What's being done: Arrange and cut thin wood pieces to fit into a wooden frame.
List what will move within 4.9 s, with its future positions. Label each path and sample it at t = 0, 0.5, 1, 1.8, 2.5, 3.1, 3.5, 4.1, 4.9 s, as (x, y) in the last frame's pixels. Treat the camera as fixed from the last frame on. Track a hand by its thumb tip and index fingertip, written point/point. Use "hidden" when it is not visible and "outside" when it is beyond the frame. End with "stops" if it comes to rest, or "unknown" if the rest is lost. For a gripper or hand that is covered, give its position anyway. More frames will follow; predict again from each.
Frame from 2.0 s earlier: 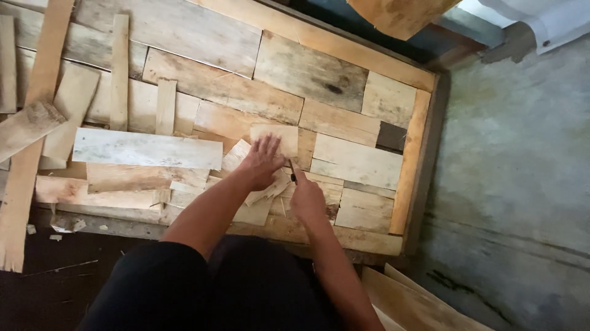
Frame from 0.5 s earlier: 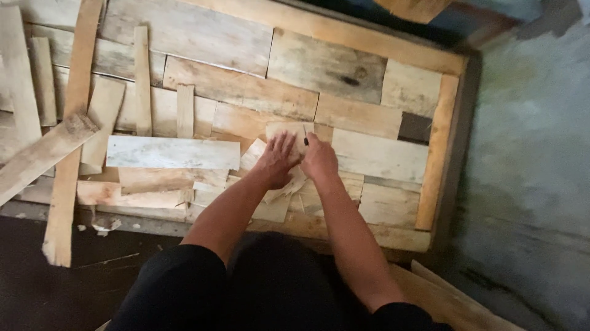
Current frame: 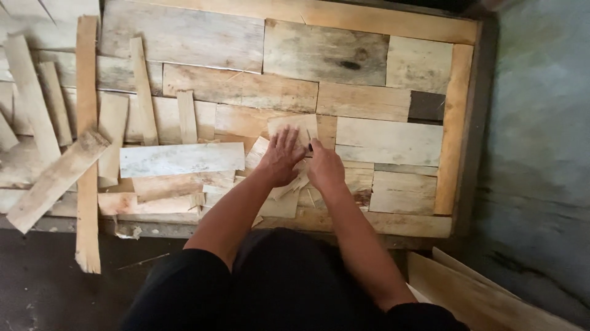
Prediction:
red utility knife: (311, 146) (312, 161) (312, 170) (319, 170) (315, 167) (313, 167) (313, 166) (311, 167) (320, 187)
left hand: (299, 172)/(305, 148) (300, 174)/(305, 148) (298, 176)/(301, 152) (296, 176)/(308, 153) (296, 175)/(306, 150) (299, 172)/(304, 151) (300, 169)/(303, 150) (299, 169)/(303, 151) (279, 147)/(285, 127)
right hand: (311, 164)/(315, 141) (320, 176)/(318, 153) (315, 191)/(319, 166) (324, 190)/(324, 168) (322, 183)/(320, 162) (311, 188)/(316, 160) (311, 184)/(315, 159) (308, 186)/(315, 165) (328, 174)/(329, 177)

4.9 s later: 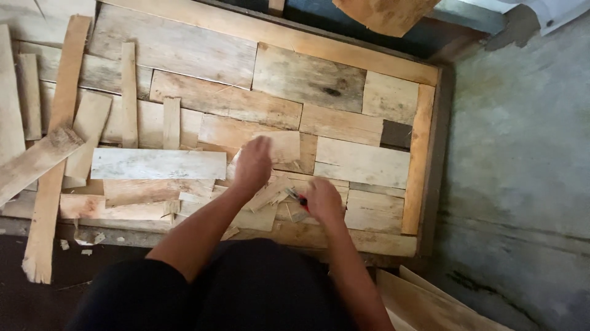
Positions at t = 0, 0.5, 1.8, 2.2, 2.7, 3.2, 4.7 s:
small square pale veneer piece: (278, 146) (280, 148) (282, 153) (254, 138) (256, 139) (330, 151) (409, 133)
left hand: (265, 157)/(271, 139) (261, 148)/(247, 136) (268, 140)/(268, 154) (233, 128)/(238, 144) (226, 126)/(243, 127) (297, 134)/(306, 145) (279, 178)/(278, 185)
right hand: (310, 185)/(311, 188) (299, 141)/(303, 147) (303, 137)/(304, 138) (301, 163)/(310, 160) (280, 174)/(281, 176) (346, 164)/(352, 156) (421, 148)/(425, 143)

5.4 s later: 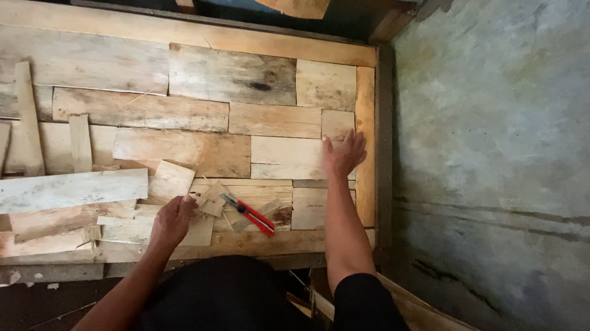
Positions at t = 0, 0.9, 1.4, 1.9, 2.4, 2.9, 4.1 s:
red utility knife: (250, 214) (250, 214) (250, 214) (250, 214) (250, 214) (250, 214) (246, 203)
left hand: (188, 196)/(194, 204) (190, 195)/(193, 206) (190, 196)/(194, 205) (192, 201)/(192, 208) (191, 206)/(189, 209) (194, 211)/(191, 209) (130, 242)/(124, 240)
right hand: (325, 139)/(354, 129) (324, 142)/(356, 138) (326, 145)/(350, 138) (313, 126)/(331, 108) (315, 123)/(340, 108) (331, 179)/(360, 177) (236, 214)/(240, 207)

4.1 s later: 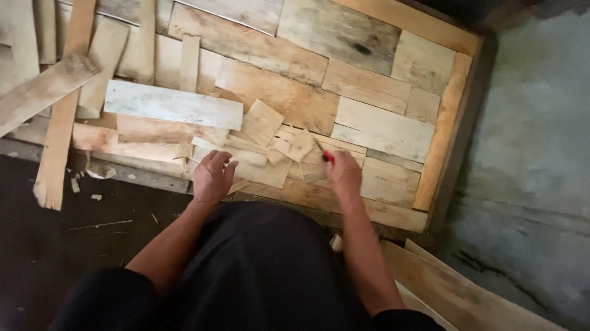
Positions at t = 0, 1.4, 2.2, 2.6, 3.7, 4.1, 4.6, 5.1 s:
red utility knife: (327, 156) (346, 141) stops
bunch of small veneer scraps: (293, 147) (278, 151) (279, 149) (272, 149) (286, 147) (272, 156) (275, 137) (255, 153)
left hand: (235, 163)/(229, 160) (228, 186)/(227, 186) (246, 170)/(247, 156) (242, 159)/(246, 153) (266, 118)/(271, 124) (249, 131)/(252, 135) (270, 142)/(277, 158) (235, 128)/(259, 133)
right hand: (327, 162)/(332, 157) (288, 156)/(290, 154) (290, 148)/(295, 143) (284, 159)/(283, 149) (289, 159)/(292, 154) (267, 164)/(269, 156) (256, 135)/(261, 120) (243, 129)/(256, 107)

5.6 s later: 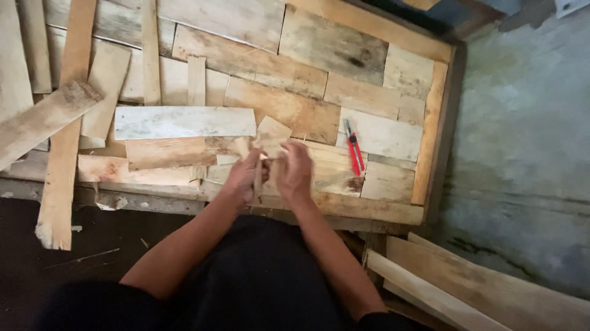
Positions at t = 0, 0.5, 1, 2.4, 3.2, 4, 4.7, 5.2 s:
bunch of small veneer scraps: (260, 170) (205, 186) (188, 218) (194, 229) (127, 235) (61, 212) outside hidden
left hand: (257, 147)/(265, 154) (187, 163)/(213, 171) (154, 202)/(196, 200) (175, 218)/(198, 209) (115, 218)/(135, 209) (62, 209)/(91, 196) outside outside
right hand: (281, 151)/(285, 143) (307, 175)/(305, 171) (298, 151)/(298, 147) (249, 192)/(251, 188) (245, 177)/(248, 173) (75, 234)/(51, 217) (110, 235)/(104, 218) (207, 208)/(214, 189)

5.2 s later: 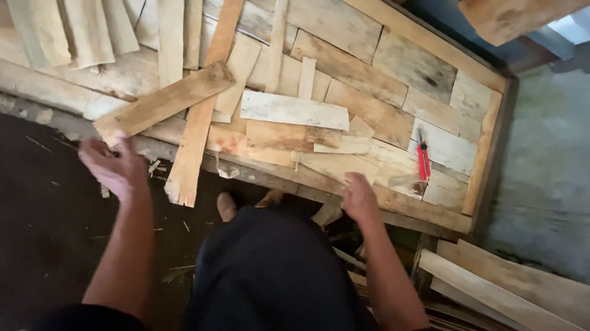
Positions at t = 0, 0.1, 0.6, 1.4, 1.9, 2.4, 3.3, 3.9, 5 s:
wide whitish veneer strip: (295, 110) (295, 110) (294, 115) (292, 105) (302, 126) (347, 123) (259, 125) (220, 144) (220, 153)
long orange veneer strip: (209, 81) (209, 81) (221, 80) (284, 83) (301, 112) (349, 103) (261, 143) (243, 172) (244, 178)
tan veneer strip with dark end: (165, 104) (165, 104) (165, 104) (165, 104) (244, 116) (244, 93) (238, 144) (204, 162) (205, 166)
left hand: (122, 133)/(93, 138) (161, 144)/(135, 143) (225, 168)/(202, 162) (319, 167)/(321, 168) (260, 127)/(260, 96) (256, 101)/(249, 89) (262, 123)/(273, 126) (239, 148)/(244, 145) (235, 152)/(243, 146)
right hand: (346, 188)/(346, 175) (355, 178)/(356, 163) (341, 133)/(333, 105) (327, 135)/(321, 134) (331, 150)/(332, 143) (366, 163)/(368, 154) (306, 153)/(308, 158) (328, 144)/(331, 105) (300, 130)/(300, 109)

